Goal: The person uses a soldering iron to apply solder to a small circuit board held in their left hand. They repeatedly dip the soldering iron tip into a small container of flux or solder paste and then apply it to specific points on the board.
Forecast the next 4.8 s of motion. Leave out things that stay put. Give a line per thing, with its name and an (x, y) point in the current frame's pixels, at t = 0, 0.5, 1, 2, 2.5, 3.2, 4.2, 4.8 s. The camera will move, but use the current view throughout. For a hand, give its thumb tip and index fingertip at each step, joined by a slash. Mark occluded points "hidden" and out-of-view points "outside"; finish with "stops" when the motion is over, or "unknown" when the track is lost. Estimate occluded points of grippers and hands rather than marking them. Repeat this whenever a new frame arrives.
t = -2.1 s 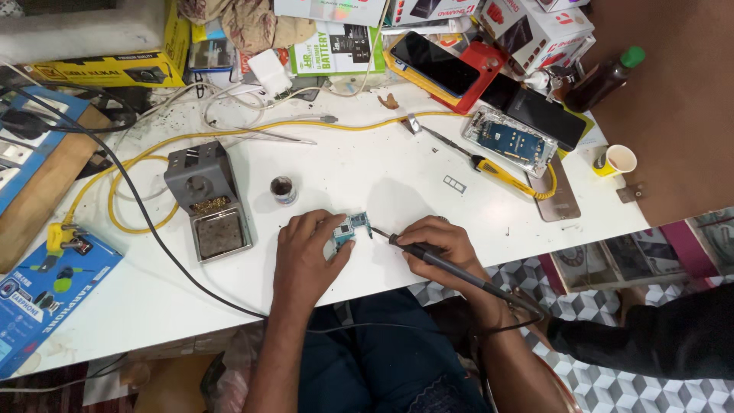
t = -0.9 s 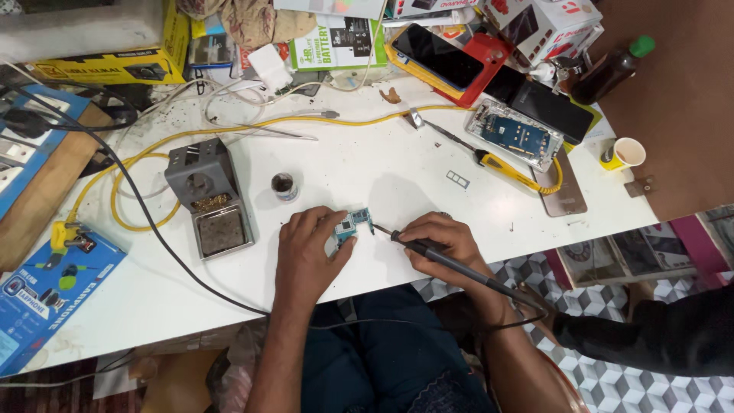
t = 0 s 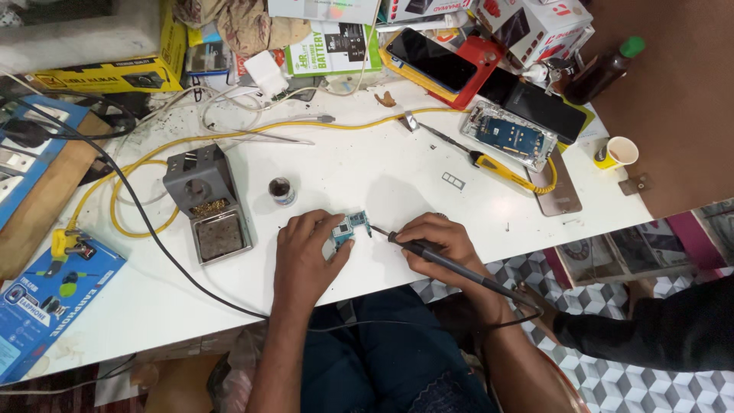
black and grey soldering iron: (442, 260) (441, 262) (442, 259) (440, 258) (441, 259) (462, 234) (468, 229) (457, 237)
right hand: (406, 255)/(400, 241) (404, 256)/(398, 242) (403, 253)/(400, 238) (404, 254)/(400, 239) (405, 253)/(401, 238) (432, 228)/(425, 223) (448, 220)/(435, 215) (422, 235)/(422, 221)

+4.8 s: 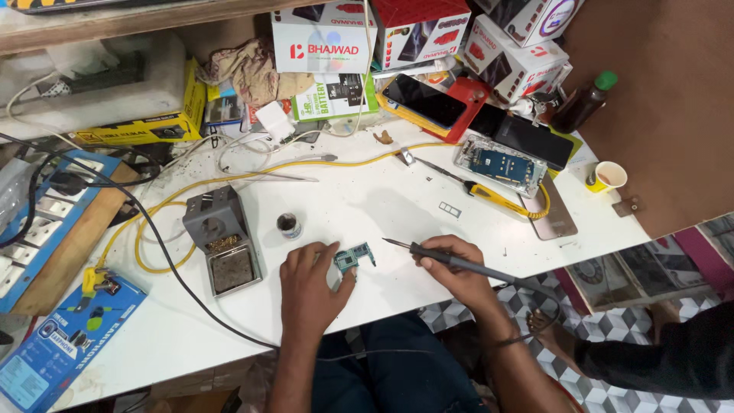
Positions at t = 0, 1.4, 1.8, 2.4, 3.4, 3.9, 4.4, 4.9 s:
black and grey soldering iron: (455, 262) (440, 278) (440, 279) (440, 282) (438, 273) (459, 248) (461, 246) (453, 248)
left hand: (351, 271)/(337, 246) (353, 273)/(338, 253) (353, 273)/(337, 254) (352, 274)/(337, 255) (353, 273)/(338, 253) (351, 271)/(337, 250) (334, 252)/(329, 234) outside
right hand: (421, 261)/(421, 249) (406, 279)/(405, 265) (407, 278)/(404, 265) (405, 280)/(402, 268) (408, 273)/(405, 261) (433, 242)/(432, 233) (443, 236)/(435, 228) (436, 233)/(431, 224)

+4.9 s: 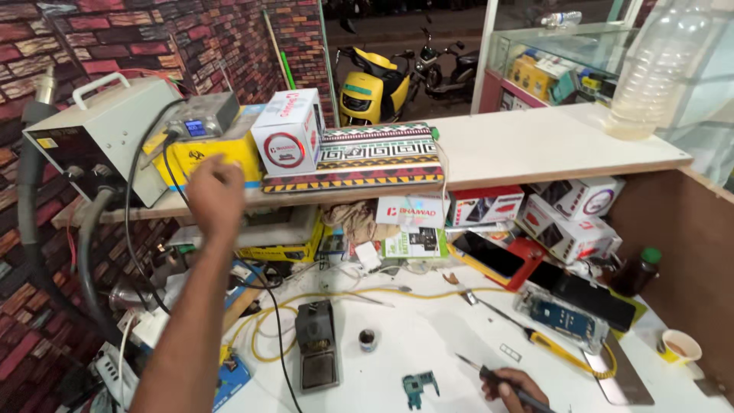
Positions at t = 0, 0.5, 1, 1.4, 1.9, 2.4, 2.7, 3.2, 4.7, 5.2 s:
black and grey soldering iron: (518, 392) (483, 378) (489, 379) (500, 389) (513, 388) (513, 408) (505, 407) (501, 407) (494, 411) (496, 411)
left hand: (236, 164)/(222, 155) (212, 127)/(202, 129) (223, 143)/(205, 131) (343, 316)/(340, 308) (389, 376)/(386, 363) (405, 376)/(394, 355) (411, 387)/(400, 365) (412, 388)/(402, 368) stops
right hand: (499, 372)/(495, 363) (488, 362)/(484, 353) (487, 363)/(485, 354) (494, 377)/(491, 367) (494, 380)/(491, 369) (478, 394)/(480, 387) (469, 396)/(469, 387) (465, 398)/(465, 387) (458, 403)/(458, 391) (460, 401)/(459, 390)

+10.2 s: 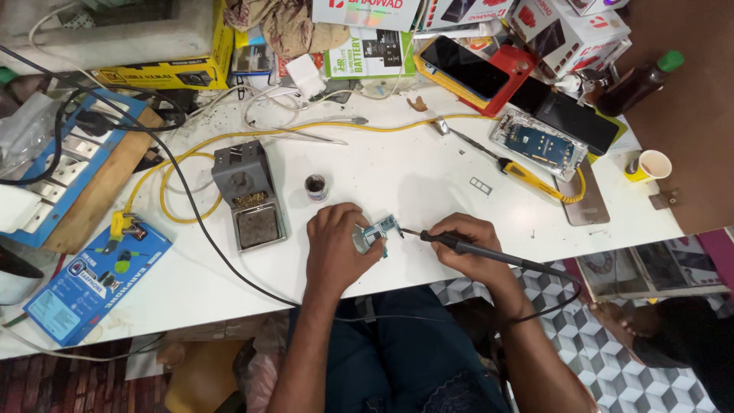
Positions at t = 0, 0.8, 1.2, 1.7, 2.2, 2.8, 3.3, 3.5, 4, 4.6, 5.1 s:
black and grey soldering iron: (471, 249) (472, 249) (471, 248) (472, 248) (471, 248) (471, 248) (469, 248) (476, 242) (487, 234) (480, 235) (479, 236)
small round flux container: (317, 187) (317, 187) (317, 187) (317, 187) (317, 187) (317, 187) (317, 187) (317, 187) (317, 187) (339, 189) (379, 195)
left hand: (380, 244)/(365, 226) (381, 243)/(366, 226) (381, 244)/(366, 225) (380, 243)/(365, 226) (380, 243)/(365, 226) (380, 244)/(365, 226) (380, 244)/(365, 227) (380, 244)/(366, 227) (345, 216)/(329, 198) (354, 194)/(316, 157) (387, 207)/(373, 180)
right hand: (436, 246)/(431, 235) (436, 245)/(433, 235) (435, 246)/(432, 235) (433, 246)/(432, 234) (434, 246)/(432, 234) (434, 246)/(431, 234) (434, 247)/(431, 234) (440, 238)/(438, 227) (452, 223)/(456, 215) (446, 231)/(450, 219) (453, 233)/(455, 221)

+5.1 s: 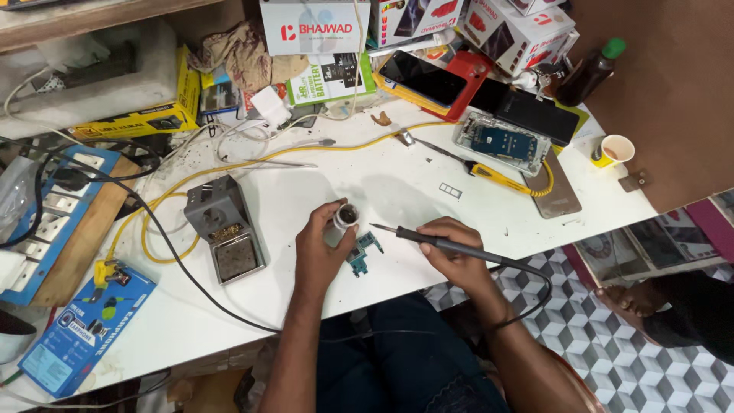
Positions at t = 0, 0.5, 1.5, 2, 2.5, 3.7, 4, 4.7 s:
black and grey soldering iron: (446, 244) (431, 239) (422, 232) (422, 230) (423, 230) (422, 233) (424, 232) (436, 232)
right hand: (421, 245)/(421, 232) (400, 234)/(405, 224) (393, 230)/(397, 221) (394, 229)/(397, 219) (396, 231)/(399, 222) (394, 233)/(397, 225) (399, 233)/(401, 224) (413, 230)/(413, 224)

